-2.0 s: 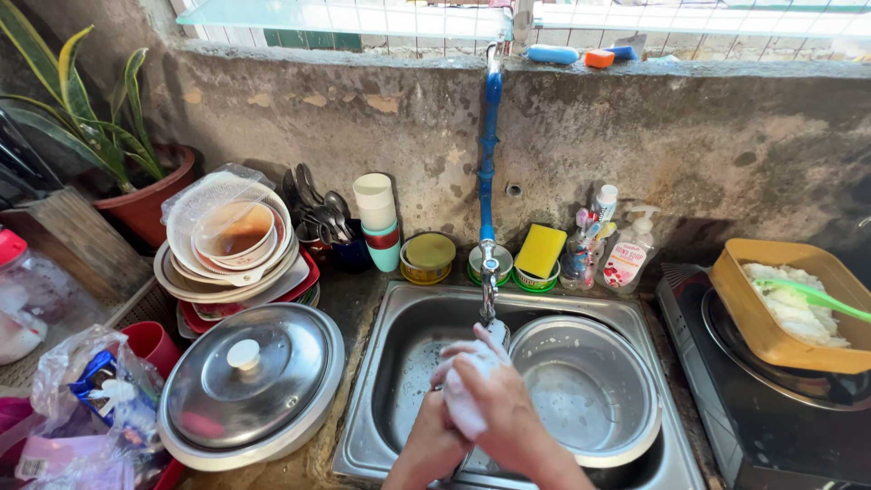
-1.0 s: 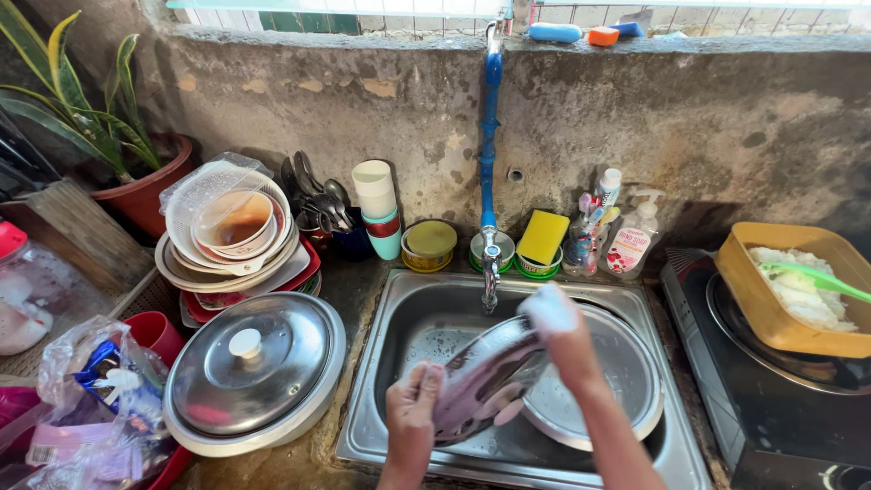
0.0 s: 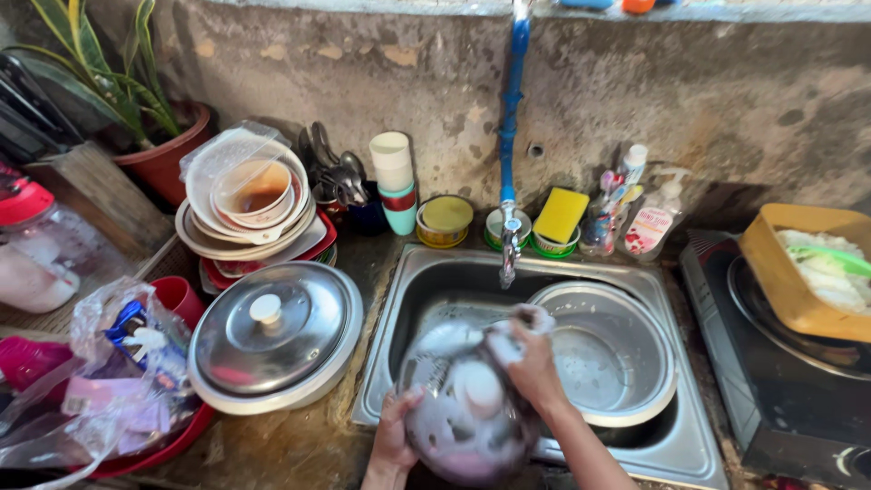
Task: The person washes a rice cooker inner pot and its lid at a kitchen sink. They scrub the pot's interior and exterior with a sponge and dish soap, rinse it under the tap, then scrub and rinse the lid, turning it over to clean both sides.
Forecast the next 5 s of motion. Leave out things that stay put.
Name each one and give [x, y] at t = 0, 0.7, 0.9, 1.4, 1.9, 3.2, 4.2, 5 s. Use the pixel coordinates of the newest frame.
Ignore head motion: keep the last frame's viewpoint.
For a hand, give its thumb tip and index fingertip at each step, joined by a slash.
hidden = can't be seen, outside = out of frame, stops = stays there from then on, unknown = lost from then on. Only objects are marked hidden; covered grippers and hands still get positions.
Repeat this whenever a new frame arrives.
small steel lid with white knob: [467, 406] [455, 378] [454, 382] [459, 384] [459, 379] [467, 409] [466, 438] [465, 427]
soapy green scouring sponge: [514, 333] [499, 395] [506, 384] [502, 403] [498, 423] [512, 411] [506, 403] [502, 378]
left hand: [418, 388]/[429, 377] [414, 378]/[424, 367] [416, 381]/[423, 367] [419, 383]/[423, 366] [420, 380]/[423, 363] [482, 387]/[455, 369] [463, 380]/[451, 384] [486, 420]/[464, 390]
right hand: [489, 347]/[493, 332] [487, 395]/[484, 389] [491, 386]/[495, 370] [485, 393]/[493, 386] [482, 416]/[489, 412] [500, 418]/[501, 398] [491, 425]/[492, 410] [499, 403]/[491, 387]

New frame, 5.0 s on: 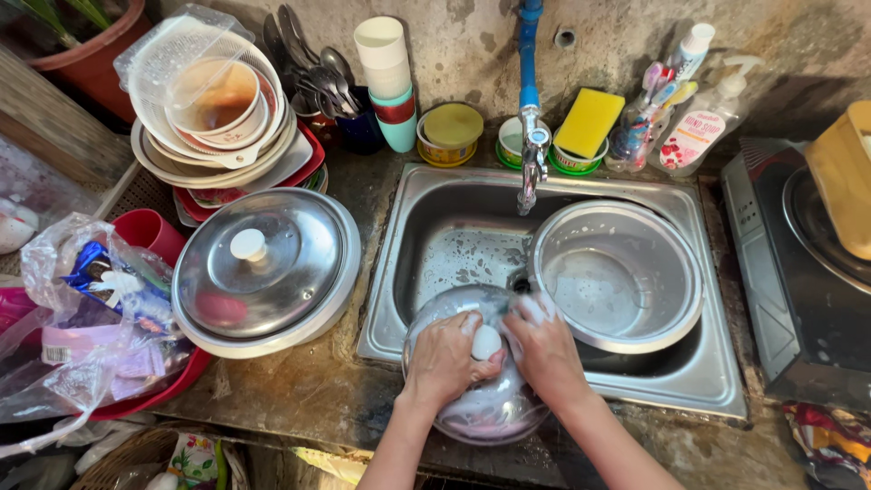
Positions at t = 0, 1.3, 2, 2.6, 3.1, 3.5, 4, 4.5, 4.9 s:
small steel lid with white knob: [480, 363] [485, 365] [510, 326] [485, 317] [463, 304] [458, 305] [449, 269] [439, 263] [444, 263]
soapy green scouring sponge: [521, 314] [510, 313] [606, 272] [507, 244] [478, 244] [478, 241] [424, 323] [457, 339] [488, 309]
left hand: [503, 357]/[478, 325] [505, 360]/[482, 329] [466, 310]/[448, 270] [472, 328]/[478, 303] [464, 323]/[470, 313] [463, 322]/[468, 315] [366, 273]/[419, 251] [341, 272]/[381, 242] [347, 270]/[385, 243]
right hand: [517, 340]/[509, 324] [508, 324]/[508, 313] [590, 266]/[595, 267] [495, 276]/[489, 249] [465, 275]/[457, 257] [467, 261]/[457, 227] [414, 331]/[426, 285] [452, 349]/[458, 332] [474, 317]/[482, 298]

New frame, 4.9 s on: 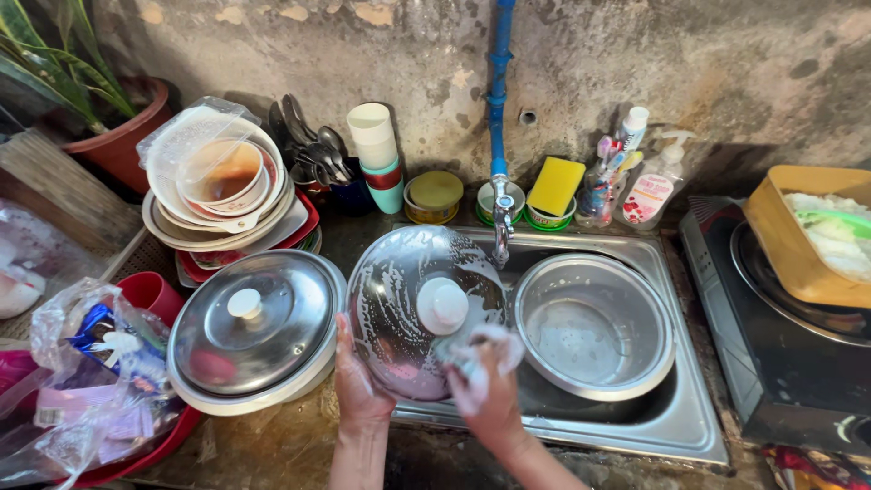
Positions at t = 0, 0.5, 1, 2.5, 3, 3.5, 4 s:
small steel lid with white knob: [427, 312] [456, 350] [458, 354] [482, 366] [453, 347] [440, 327] [436, 335]
soapy green scouring sponge: [470, 354] [536, 274] [499, 285] [550, 276] [521, 281] [485, 359] [486, 355]
left hand: [339, 320]/[374, 294] [406, 384]/[411, 358] [448, 385]/[449, 372] [468, 399]/[469, 381] [416, 379]/[425, 362] [395, 351]/[398, 328] [392, 357]/[396, 334]
right hand: [457, 362]/[463, 343] [523, 279]/[518, 272] [476, 295]/[480, 271] [535, 267]/[539, 273] [505, 295]/[510, 270] [484, 367]/[480, 345] [480, 368]/[481, 351]

